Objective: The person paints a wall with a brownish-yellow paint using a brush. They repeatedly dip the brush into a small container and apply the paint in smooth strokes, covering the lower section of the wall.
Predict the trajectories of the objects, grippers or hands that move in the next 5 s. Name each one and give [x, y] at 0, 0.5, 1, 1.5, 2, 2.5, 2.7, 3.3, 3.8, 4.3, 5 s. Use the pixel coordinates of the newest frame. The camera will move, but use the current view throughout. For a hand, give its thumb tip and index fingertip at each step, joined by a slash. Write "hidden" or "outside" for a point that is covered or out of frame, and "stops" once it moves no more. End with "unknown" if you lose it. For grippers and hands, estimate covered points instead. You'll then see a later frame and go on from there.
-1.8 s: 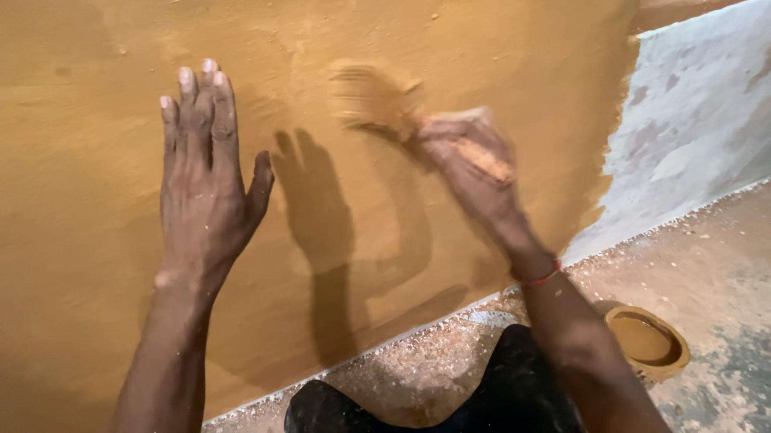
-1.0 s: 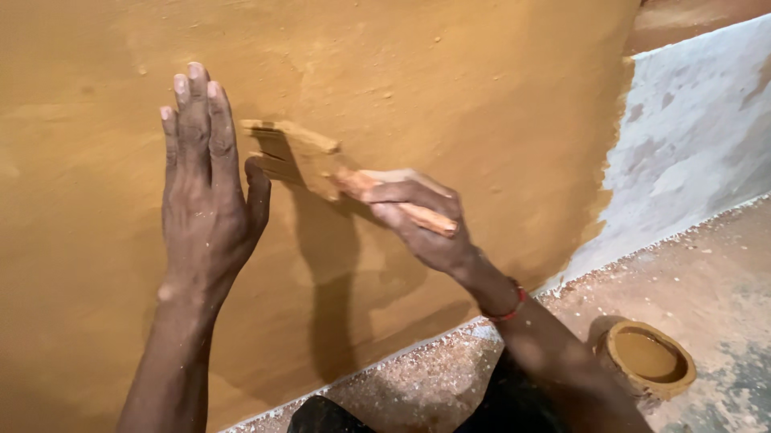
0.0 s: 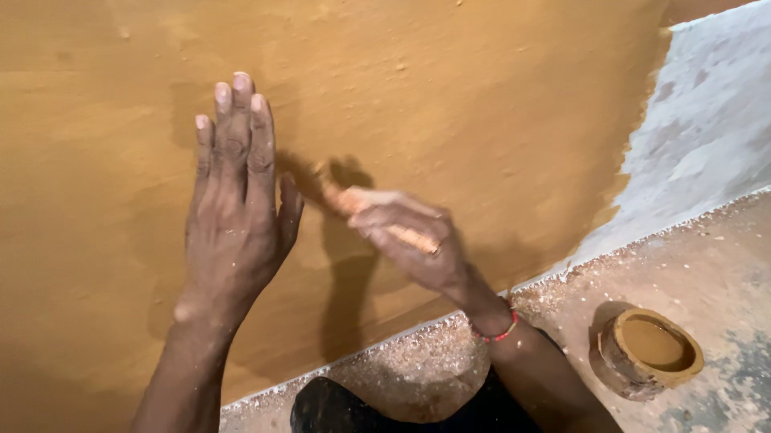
wide paintbrush with orange handle: [330, 192] [551, 155] [409, 239] [429, 260] [508, 243] [370, 343] [423, 291] [411, 329] [550, 251] [400, 295] [397, 279]
left hand: [281, 176]/[254, 103] [305, 220]/[283, 153] [317, 234]/[290, 173] [340, 263]/[318, 214] [345, 272]/[318, 228] [361, 267]/[331, 226] [362, 268]/[334, 225] [375, 267]/[353, 224] [373, 268]/[350, 224] [371, 262]/[347, 217] [364, 256]/[337, 209]
right hand: [384, 225]/[371, 217] [548, 190]/[542, 185] [440, 285]/[433, 266] [445, 307]/[440, 300] [517, 287]/[515, 277] [415, 363]/[407, 361] [454, 323]/[447, 313] [436, 353]/[429, 351] [544, 289]/[544, 284] [440, 331]/[435, 326] [442, 310]/[436, 306]

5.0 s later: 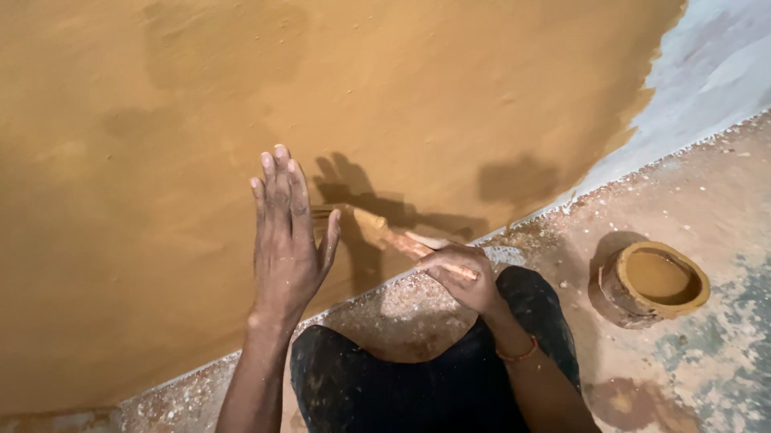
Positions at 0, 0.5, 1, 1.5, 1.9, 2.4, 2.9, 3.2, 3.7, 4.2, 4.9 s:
wide paintbrush with orange handle: [381, 231] [569, 115] [491, 108] [422, 114] [640, 15] [385, 96] outside [488, 73] [693, 35] [411, 191] [511, 157]
left hand: [337, 213]/[291, 164] [309, 209]/[262, 158] [288, 173]/[232, 111] [288, 161]/[233, 91] [271, 155]/[213, 76] [297, 146]/[249, 62] [296, 162]/[251, 76] [315, 156]/[278, 74] [316, 179]/[286, 104] [331, 182]/[305, 108] [336, 201]/[311, 136]
right hand: [431, 261]/[425, 257] [559, 169]/[558, 162] [523, 167]/[516, 160] [487, 160]/[480, 157] [634, 85]/[627, 77] [472, 134]/[461, 133] outside [547, 125]/[537, 122] [672, 95]/[667, 90] [463, 226]/[459, 226] [533, 204]/[521, 201]

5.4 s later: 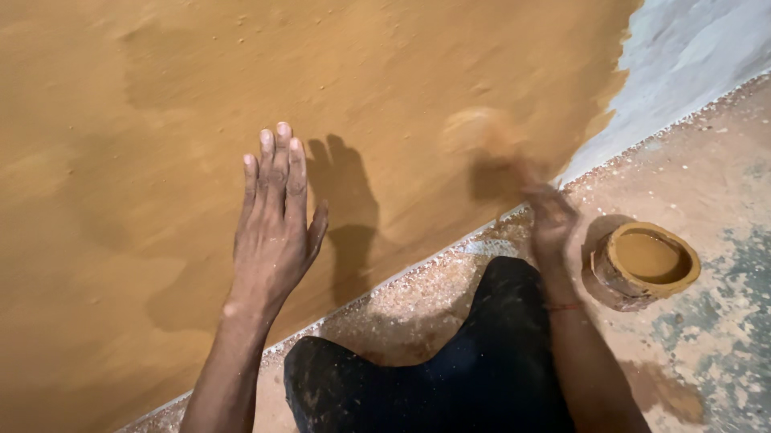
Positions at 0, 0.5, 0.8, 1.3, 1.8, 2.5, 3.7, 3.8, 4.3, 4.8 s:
wide paintbrush with orange handle: [506, 154] [432, 210] [467, 188] [750, 217] outside outside outside outside [487, 328] [541, 283]
small ochre paint bucket: [643, 265] [643, 265] [643, 265] [643, 265] [643, 265] [669, 242] [497, 329] [473, 337] [459, 304] [459, 304]
left hand: [322, 203]/[294, 142] [346, 197]/[324, 137] [360, 197]/[344, 138] [475, 230]/[462, 191] [546, 275]/[546, 274] [609, 262]/[613, 269] [496, 367]/[486, 385] [469, 381]/[467, 388] [394, 321]/[400, 275] [389, 311]/[386, 271]
right hand: [528, 200]/[524, 191] [472, 245]/[468, 242] [500, 220]/[494, 217] outside/[768, 265] outside outside outside outside [502, 345]/[509, 333] [547, 276]/[556, 279]

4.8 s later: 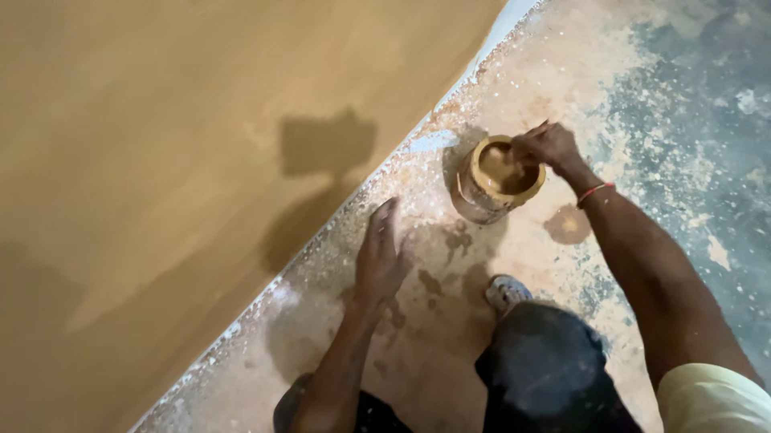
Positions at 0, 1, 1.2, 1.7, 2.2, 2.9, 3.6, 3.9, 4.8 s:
wide paintbrush with orange handle: [511, 159] [508, 173] [507, 161] [502, 180] [529, 190] [530, 172] [596, 196] [651, 131] [307, 37]
left hand: [412, 235]/[397, 197] [385, 290]/[366, 255] [386, 290]/[359, 251] [370, 315]/[327, 276] [264, 379]/[215, 365] [265, 409]/[219, 400] [267, 398]/[212, 389] [221, 383]/[139, 381] outside
right hand: [516, 150]/[522, 150] [509, 156]/[515, 160] [518, 140]/[520, 146] [519, 176]/[521, 173] [560, 197]/[559, 187] [572, 160]/[569, 163] [639, 188]/[634, 190] [694, 173]/[684, 158] [369, 120]/[363, 107]

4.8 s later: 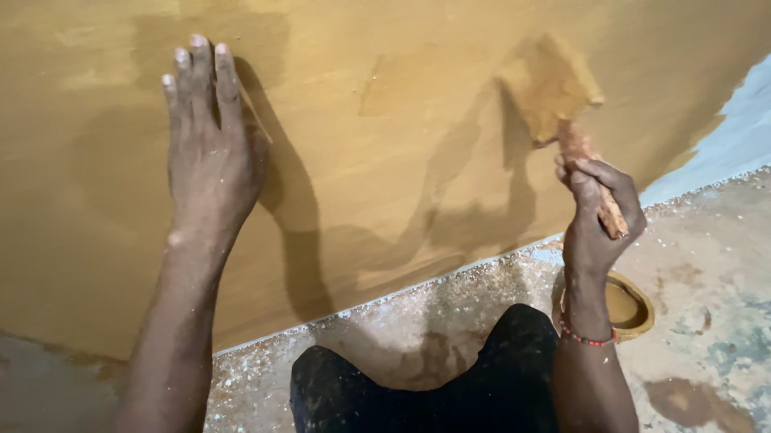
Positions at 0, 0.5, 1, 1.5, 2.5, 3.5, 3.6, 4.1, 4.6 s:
wide paintbrush with orange handle: [564, 117] [331, 193] [482, 165] [488, 162] [609, 47] outside outside outside [429, 60]
left hand: [246, 130]/[215, 49] [217, 125]/[197, 47] [242, 176]/[225, 95] [246, 170]/[212, 89] [227, 157]/[169, 65] [218, 130]/[145, 27] [224, 124]/[152, 23] [229, 132]/[154, 33] [241, 142]/[180, 49]
right hand: [571, 172]/[572, 163] [383, 232]/[366, 222] [488, 202]/[480, 197] [506, 200]/[497, 195] [601, 102]/[596, 89] outside [452, 42]/[434, 31] [573, 0]/outside [460, 122]/[450, 118]

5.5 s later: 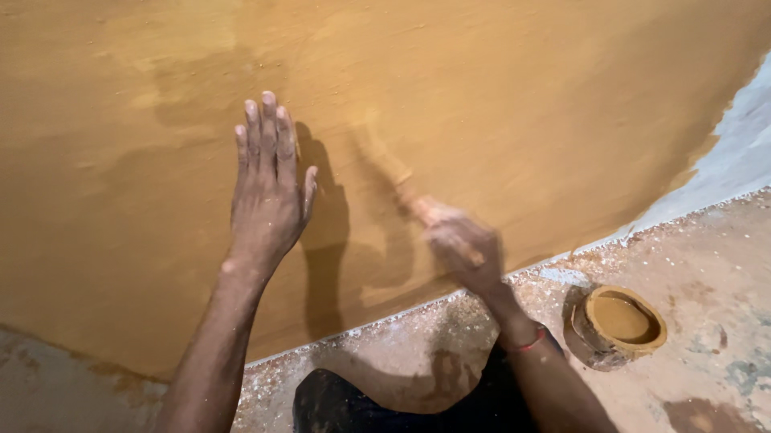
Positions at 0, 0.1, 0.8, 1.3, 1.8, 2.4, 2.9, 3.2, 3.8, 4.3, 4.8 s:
wide paintbrush with orange handle: [407, 194] [359, 227] [418, 247] [505, 233] [359, 321] [618, 257] [620, 255] [640, 253] [451, 293] [380, 322] [515, 250]
left hand: [314, 172]/[279, 110] [307, 168]/[277, 108] [332, 227]/[306, 180] [341, 241]/[316, 196] [355, 245]/[332, 200] [387, 263]/[370, 219] [402, 284]/[384, 240] [415, 269]/[400, 226] [365, 248]/[314, 223] [367, 242]/[319, 219] [325, 269]/[296, 234]
right hand: [446, 233]/[437, 229] [411, 261]/[401, 256] [433, 292]/[427, 284] [509, 277]/[507, 272] [389, 343]/[384, 335] [656, 308]/[643, 291] [671, 330]/[641, 284] [628, 315]/[616, 293] [478, 325]/[482, 309] [395, 334]/[403, 321] [522, 271]/[533, 266]

